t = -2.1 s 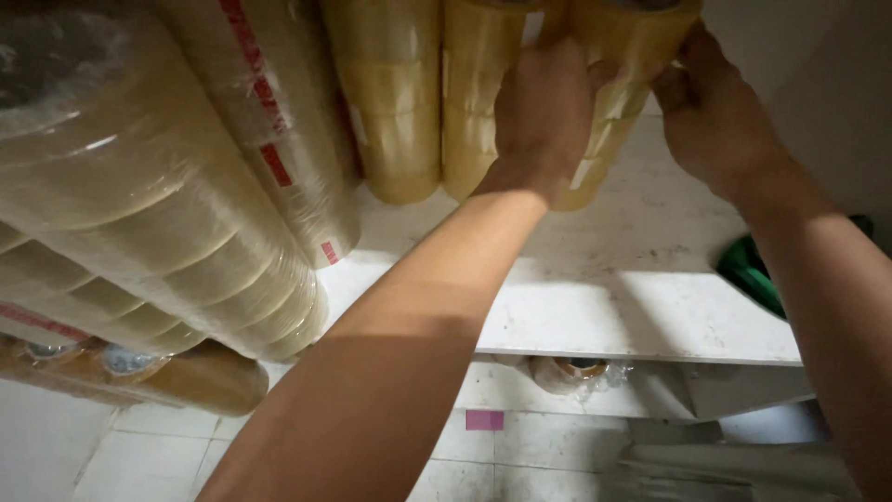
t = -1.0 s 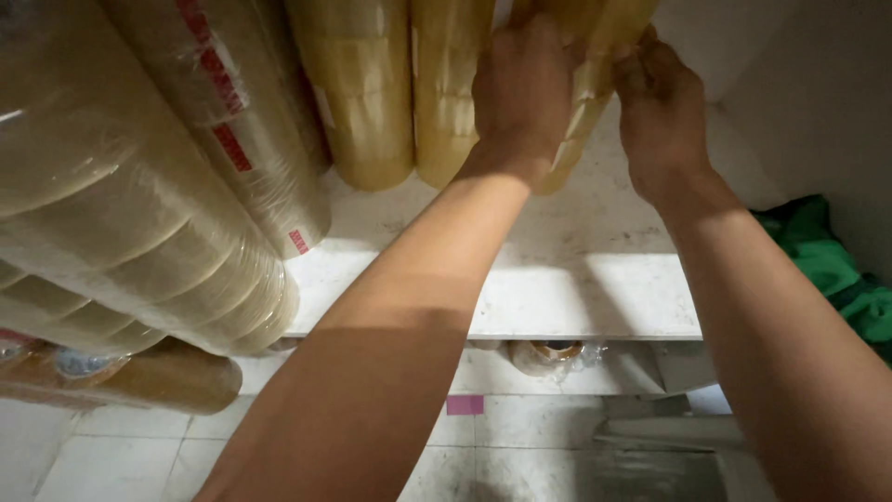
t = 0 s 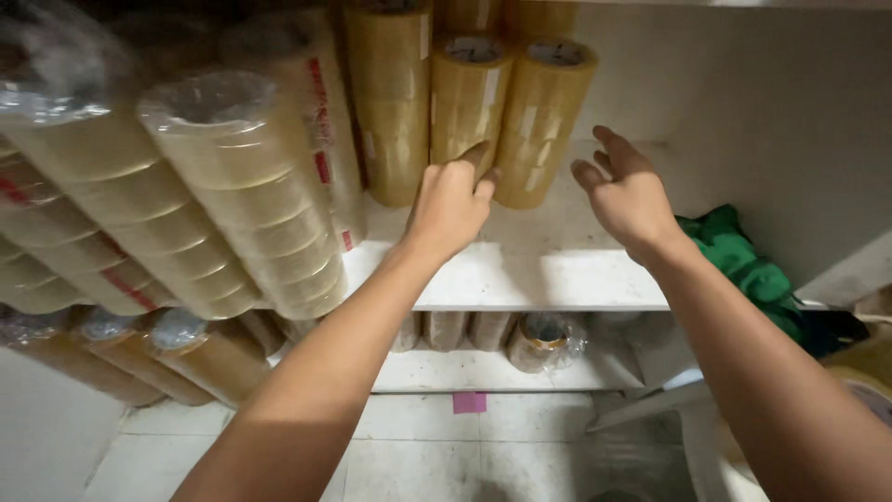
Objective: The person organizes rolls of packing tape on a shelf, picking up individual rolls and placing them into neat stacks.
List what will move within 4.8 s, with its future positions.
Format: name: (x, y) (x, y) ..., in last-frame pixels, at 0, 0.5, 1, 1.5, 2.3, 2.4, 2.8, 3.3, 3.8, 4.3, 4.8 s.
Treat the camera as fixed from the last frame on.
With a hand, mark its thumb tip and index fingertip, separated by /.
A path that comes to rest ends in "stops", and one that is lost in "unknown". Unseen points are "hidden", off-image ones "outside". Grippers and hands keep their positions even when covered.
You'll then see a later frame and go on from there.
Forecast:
yellowish clear tape roll: hidden hidden outside outside outside outside outside outside outside (883, 405) (703, 323)
left hand: (496, 171)/(486, 178) (547, 212)/(535, 175) (727, 290)/(706, 243) outside outside outside outside outside outside outside (749, 468)/(709, 307)
right hand: (579, 160)/(600, 131) (647, 237)/(676, 180) (881, 398)/outside outside outside outside outside outside outside outside (764, 449)/(808, 371)

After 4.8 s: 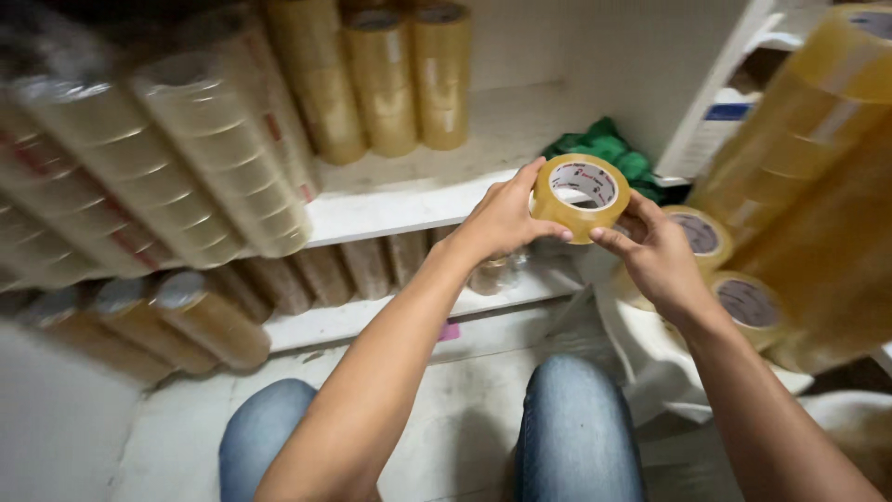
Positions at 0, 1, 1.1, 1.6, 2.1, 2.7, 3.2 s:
yellowish clear tape roll: (580, 195) (420, 190) (418, 186) (416, 157) (412, 124) (387, 75) (376, 50)
left hand: (570, 240)/(543, 156) (407, 236)/(369, 166) (404, 231)/(363, 162) (406, 198)/(366, 128) (404, 162)/(364, 108) (377, 97)/(342, 59) (365, 62)/(348, 40)
right hand: (582, 231)/(608, 184) (415, 222)/(437, 172) (417, 217)/(440, 172) (405, 186)/(430, 141) (404, 146)/(429, 107) (388, 93)/(390, 72) (382, 60)/(381, 43)

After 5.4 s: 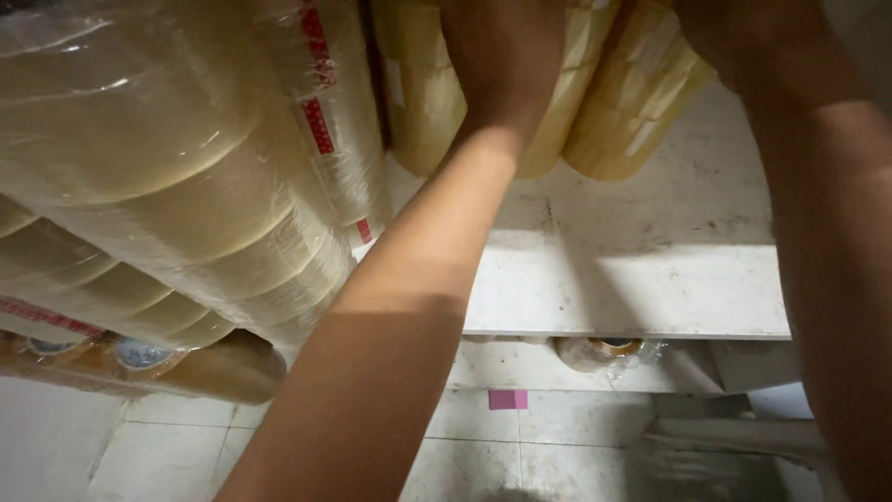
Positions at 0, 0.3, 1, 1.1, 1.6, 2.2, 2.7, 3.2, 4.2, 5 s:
left hand: (412, 170)/(401, 160) (565, 23)/(552, 10) (563, 14)/outside (572, 37)/outside (715, 196)/(627, 126) unknown

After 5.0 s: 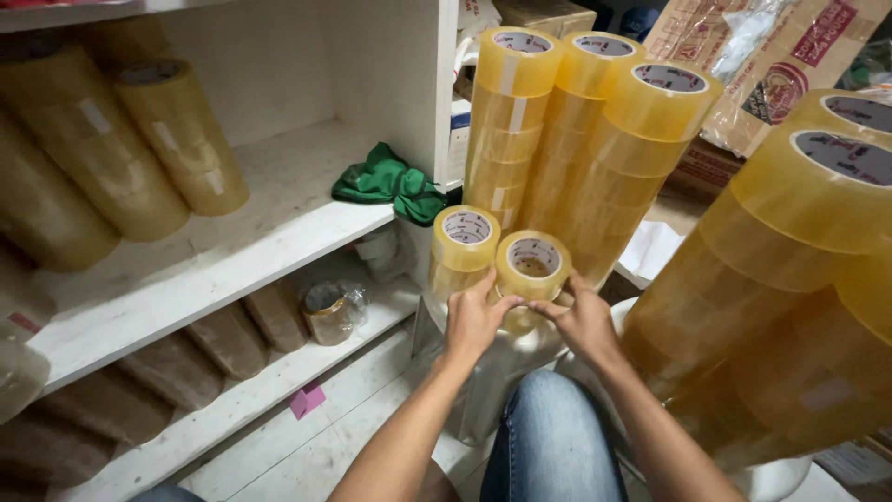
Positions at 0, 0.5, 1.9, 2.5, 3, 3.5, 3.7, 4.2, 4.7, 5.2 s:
yellowish clear tape roll: (532, 266) (513, 202) (169, 146) (146, 82) (133, 70) (128, 62) (129, 58) (145, 68) (154, 80) hidden
left hand: (518, 299)/(493, 267) (497, 241)/(468, 198) (178, 186)/(125, 158) (147, 114)/(128, 103) (137, 101)/(120, 116) (125, 83)/(128, 107) (128, 83)/(129, 102) (144, 88)/(134, 101) (146, 93)/(132, 87) (175, 169)/(148, 141)
right hand: (523, 302)/(554, 268) (505, 248)/(535, 212) (174, 193)/(216, 155) (167, 123)/(185, 94) (161, 106)/(180, 91) (160, 90)/(172, 79) (161, 85)/(170, 78) (170, 83)/(177, 79) (224, 103)/(206, 92) (162, 143)/(163, 111)

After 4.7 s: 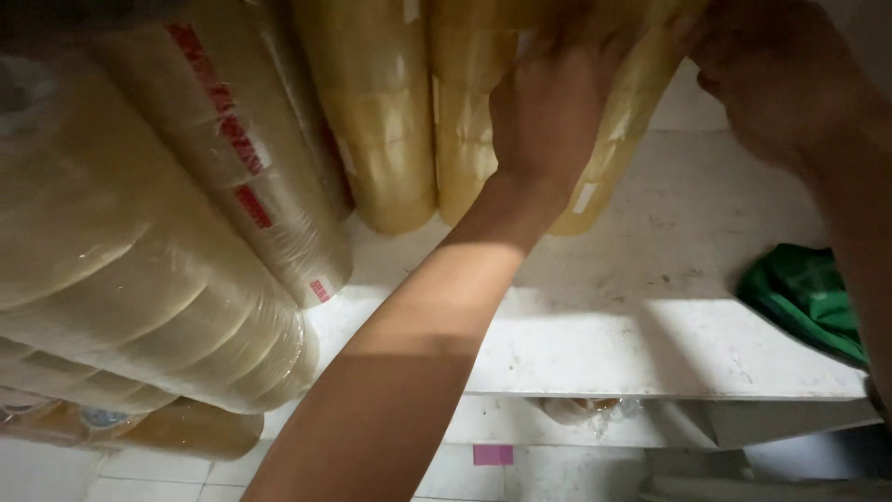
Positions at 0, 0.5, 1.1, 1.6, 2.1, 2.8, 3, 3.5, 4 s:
short stack of yellowish tape rolls: (613, 132) (608, 136) (579, 126) (585, 133) (587, 157) (590, 147) stops
left hand: (633, 38)/(606, 20) (576, 177)/(569, 121) (563, 243)/(553, 171) (557, 240)/(551, 171) (554, 241)/(543, 165) stops
right hand: (705, 80)/(684, 53) (599, 137)/(624, 76) (555, 161)/(633, 109) (554, 190)/(611, 137) (547, 198)/(613, 148) (552, 197)/(632, 129) (553, 198)/(637, 134) (552, 200)/(609, 150) (554, 209)/(623, 147)

